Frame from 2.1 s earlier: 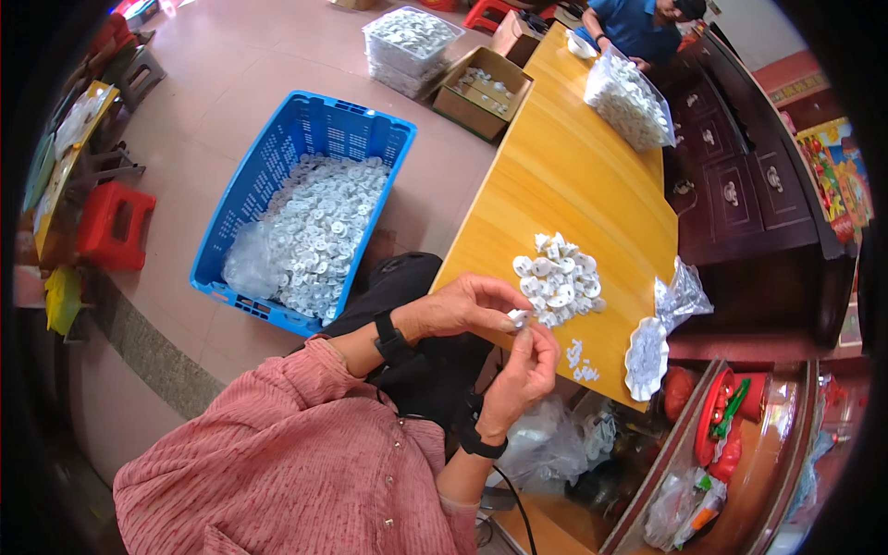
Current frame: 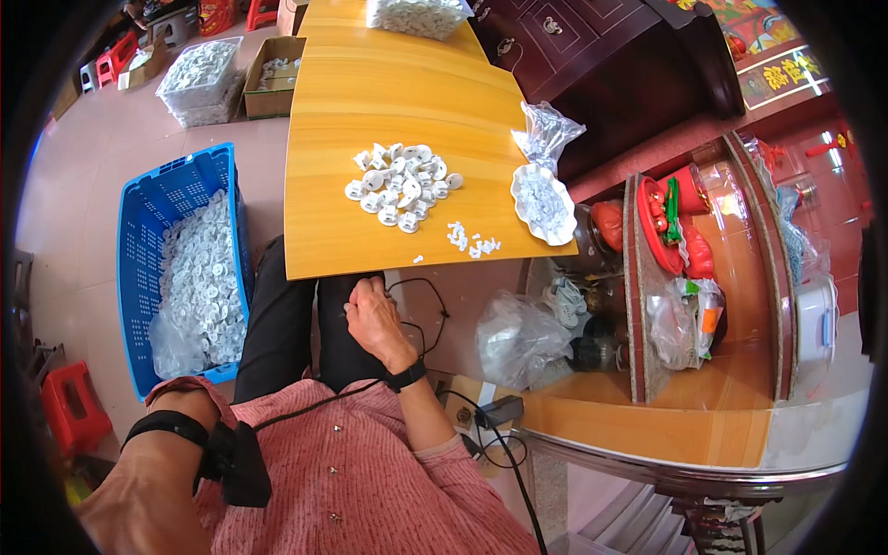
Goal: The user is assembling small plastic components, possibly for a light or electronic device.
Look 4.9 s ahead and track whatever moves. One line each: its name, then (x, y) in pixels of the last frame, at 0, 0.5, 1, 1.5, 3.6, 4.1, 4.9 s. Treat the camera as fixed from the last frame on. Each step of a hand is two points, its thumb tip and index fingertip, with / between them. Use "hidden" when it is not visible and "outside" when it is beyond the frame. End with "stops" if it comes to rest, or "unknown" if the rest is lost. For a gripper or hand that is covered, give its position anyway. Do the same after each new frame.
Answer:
white round plastic housing: hidden hidden hidden hidden (393, 233) (375, 220) (375, 228)
small white plastic pin: (418, 258) (418, 258) (418, 258) (418, 258) (415, 258) (392, 243) (382, 230)
right hand: (350, 305)/(358, 298) (344, 307)/(352, 300) (337, 306)/(345, 296) (342, 305)/(349, 296) (420, 269)/(418, 258) (399, 251)/(400, 240) (391, 235)/(399, 224)

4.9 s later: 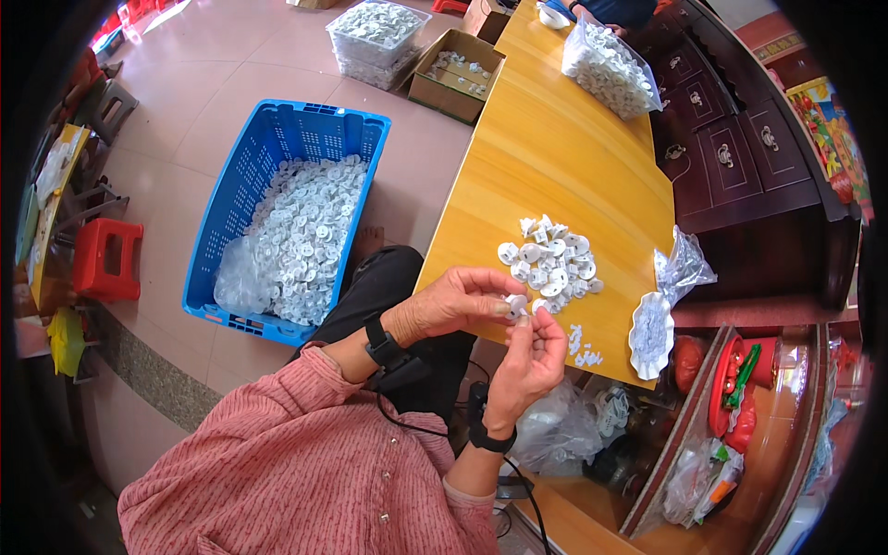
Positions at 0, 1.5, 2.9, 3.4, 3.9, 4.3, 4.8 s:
white round plastic housing: (515, 304) (512, 312) (513, 307) (521, 309) (519, 308) (496, 290) hidden
left hand: (503, 304)/(521, 291) (504, 325)/(521, 306) (505, 317)/(522, 302) (514, 319)/(531, 303) (513, 320)/(529, 306) (497, 303)/(508, 287) (314, 214)/(316, 210)
right hand: (526, 319)/(537, 311) (524, 319)/(533, 312) (526, 318)/(520, 321) (530, 316)/(526, 321) (526, 317)/(523, 320) (509, 316)/(507, 324) (505, 335)/(504, 338)

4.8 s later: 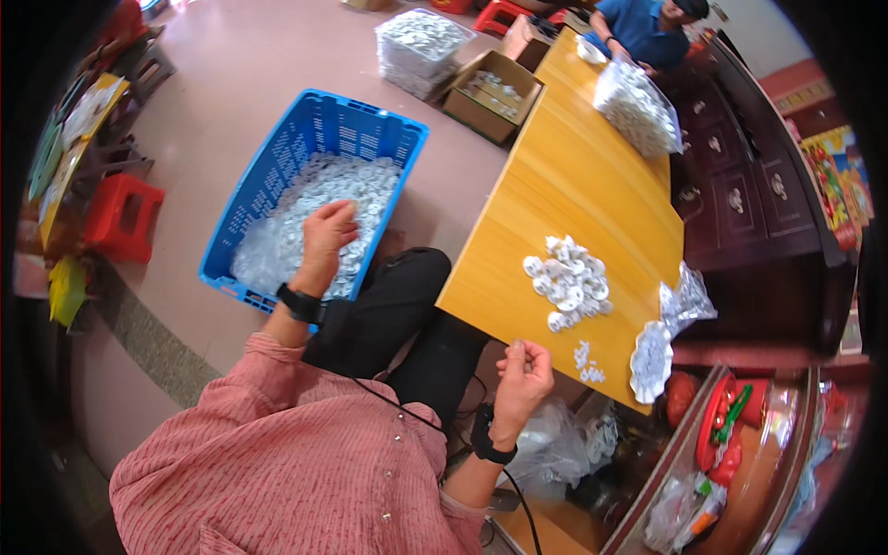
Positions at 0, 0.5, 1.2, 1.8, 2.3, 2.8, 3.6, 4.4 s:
small white plastic pin: hidden hidden hidden (554, 349) (554, 349) (554, 353) (549, 358) (530, 346)
left hand: (351, 205)/(353, 203) (392, 227)/(386, 206) (512, 332)/(527, 311) stops
right hand: (520, 343)/(518, 346) (553, 347)/(573, 327) (530, 348)/(539, 329) (560, 363)/(569, 354) (552, 363)/(560, 353) (543, 370)/(557, 357) (552, 364)/(556, 362) (529, 354)/(531, 346)

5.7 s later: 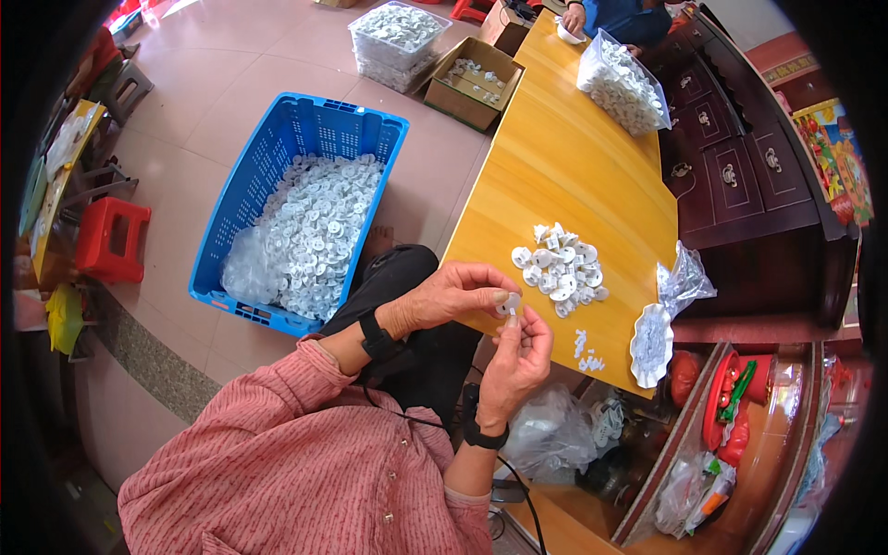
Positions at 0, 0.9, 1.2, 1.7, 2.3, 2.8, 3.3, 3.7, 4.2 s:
right hand: (514, 319)/(522, 309) (513, 317)/(526, 309) (512, 317)/(525, 309) (511, 316)/(523, 309) (512, 315)/(525, 310) (511, 315)/(524, 308) (517, 314)/(520, 311) (513, 316)/(511, 321) (511, 315)/(508, 323)

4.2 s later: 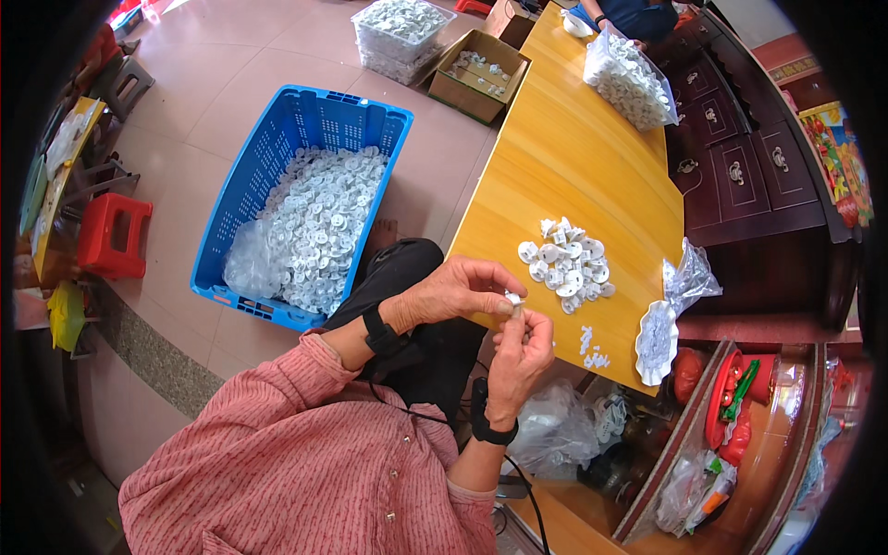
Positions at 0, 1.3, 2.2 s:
white round plastic housing: (513, 298) (503, 310) (458, 283)
left hand: (506, 307)/(520, 293) (495, 308)/(507, 299) (449, 271)/(463, 266)
right hand: (517, 311)/(513, 319) (512, 319)/(510, 323) (502, 321)/(496, 326)

